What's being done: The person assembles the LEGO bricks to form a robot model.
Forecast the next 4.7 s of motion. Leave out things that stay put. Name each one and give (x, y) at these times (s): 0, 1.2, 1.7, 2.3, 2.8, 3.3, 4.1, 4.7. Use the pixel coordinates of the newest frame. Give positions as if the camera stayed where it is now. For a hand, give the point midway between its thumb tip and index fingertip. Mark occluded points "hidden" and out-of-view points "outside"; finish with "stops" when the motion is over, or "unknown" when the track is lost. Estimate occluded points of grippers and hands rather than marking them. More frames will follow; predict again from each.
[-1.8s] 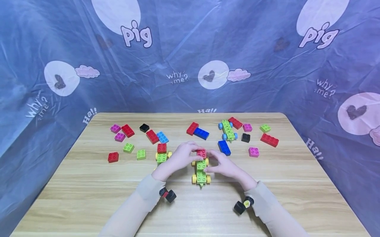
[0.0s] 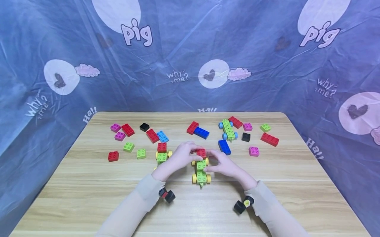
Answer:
green brick car with yellow wheels and red top: (201, 169) (201, 169) (201, 168) (201, 168) (201, 168) (203, 166) (209, 157) (210, 154)
left hand: (207, 154) (207, 154) (207, 153) (206, 155) (203, 161) (206, 157) (211, 148) (211, 144)

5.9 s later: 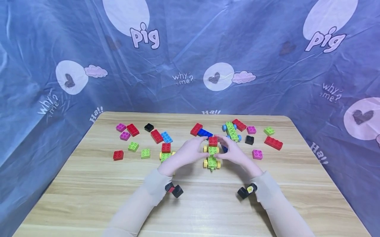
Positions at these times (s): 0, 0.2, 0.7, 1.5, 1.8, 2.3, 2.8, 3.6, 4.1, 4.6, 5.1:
light blue 2x4 brick: (167, 138) (167, 138) (167, 138) (167, 138) (167, 138) (167, 138) (167, 137) (170, 138) (171, 137) (172, 134) (176, 129)
left hand: (212, 146) (207, 144) (177, 134) (164, 133) (165, 134) (169, 137) (170, 139) (174, 139) (174, 138) (176, 135) (180, 129)

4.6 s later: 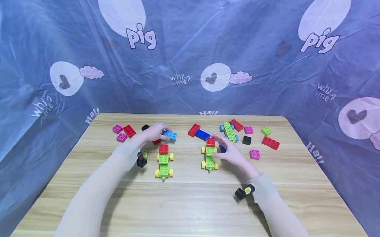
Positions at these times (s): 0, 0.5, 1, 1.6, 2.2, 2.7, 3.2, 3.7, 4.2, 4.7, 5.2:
light blue 2x4 brick: (169, 135) (173, 130) (183, 136) (192, 151) (194, 170) (193, 183) (194, 191) (194, 195) stops
left hand: (174, 136) (178, 130) (188, 137) (197, 153) (199, 174) (198, 187) (195, 195) (194, 199) (193, 200) (193, 199) (196, 194)
right hand: (216, 145) (214, 140) (207, 141) (203, 153) (203, 173) (202, 187) (203, 195) (203, 200) (203, 200) unknown

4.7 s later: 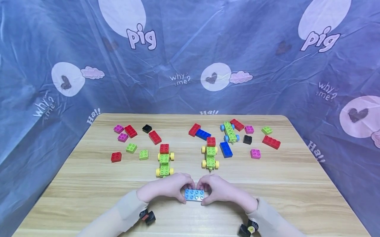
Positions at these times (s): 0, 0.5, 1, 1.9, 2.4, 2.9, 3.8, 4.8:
left hand: (193, 199) (196, 194) (186, 158) (160, 129) (160, 134) (161, 138) stops

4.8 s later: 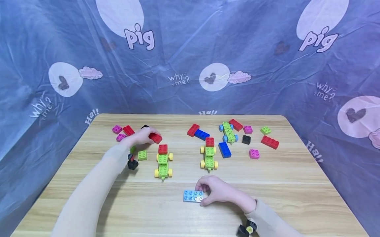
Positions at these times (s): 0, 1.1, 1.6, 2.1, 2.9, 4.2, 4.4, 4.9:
red 2x4 brick: (154, 137) (158, 130) (168, 137) (175, 156) (182, 178) (184, 192) stops
left hand: (160, 139) (164, 130) (174, 139) (181, 161) (187, 185) (189, 200) stops

